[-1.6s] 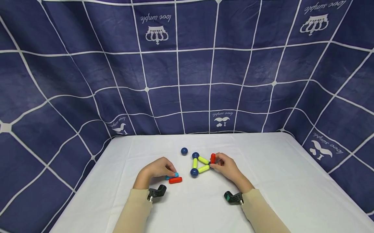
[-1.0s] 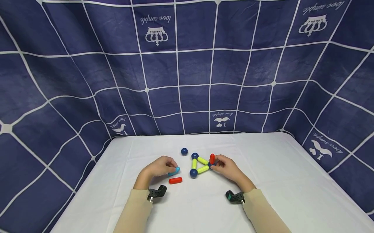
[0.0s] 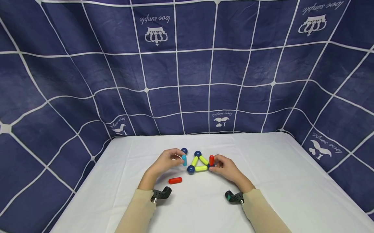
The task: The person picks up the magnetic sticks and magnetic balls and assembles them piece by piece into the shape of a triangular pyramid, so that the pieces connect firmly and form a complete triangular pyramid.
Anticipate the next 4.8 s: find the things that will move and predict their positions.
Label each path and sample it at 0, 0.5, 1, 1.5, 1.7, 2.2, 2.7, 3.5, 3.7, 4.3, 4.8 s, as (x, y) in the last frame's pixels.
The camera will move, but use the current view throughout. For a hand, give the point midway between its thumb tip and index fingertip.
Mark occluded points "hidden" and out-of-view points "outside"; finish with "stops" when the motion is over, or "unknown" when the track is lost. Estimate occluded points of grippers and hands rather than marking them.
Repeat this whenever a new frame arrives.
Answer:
red magnetic stick: (175, 181) (175, 181) (175, 181) (175, 181) (175, 181) (175, 181) (175, 180) (180, 166) (183, 161) (191, 149) (197, 148)
left hand: (182, 161) (188, 162) (189, 163) (186, 166) (184, 169) (177, 180) (176, 182) (180, 166) (183, 161) (189, 148) (195, 148)

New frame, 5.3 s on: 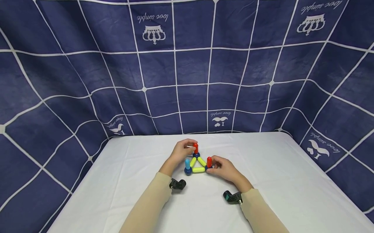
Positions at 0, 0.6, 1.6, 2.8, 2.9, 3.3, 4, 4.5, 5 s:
left hand: (194, 146) (188, 149) (183, 166) (187, 165) stops

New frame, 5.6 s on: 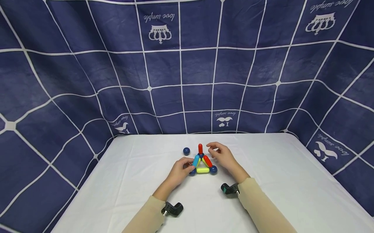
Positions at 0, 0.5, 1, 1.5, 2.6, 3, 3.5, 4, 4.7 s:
right hand: (206, 149) (199, 144) (198, 147) (199, 150) (198, 153) (200, 152) (207, 156) (211, 166) (211, 170)

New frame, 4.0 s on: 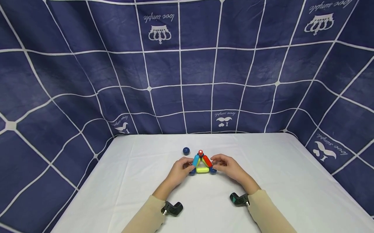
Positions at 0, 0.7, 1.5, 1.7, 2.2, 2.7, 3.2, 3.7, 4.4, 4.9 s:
dark blue magnetic ball: (186, 151) (186, 151) (186, 151) (186, 151) (186, 151) (186, 153) (188, 152) (193, 149) (199, 149) (199, 151)
left hand: (193, 165) (191, 163) (184, 150) (185, 150) (185, 152) (186, 153) (187, 152) (191, 149) (197, 149) (198, 151)

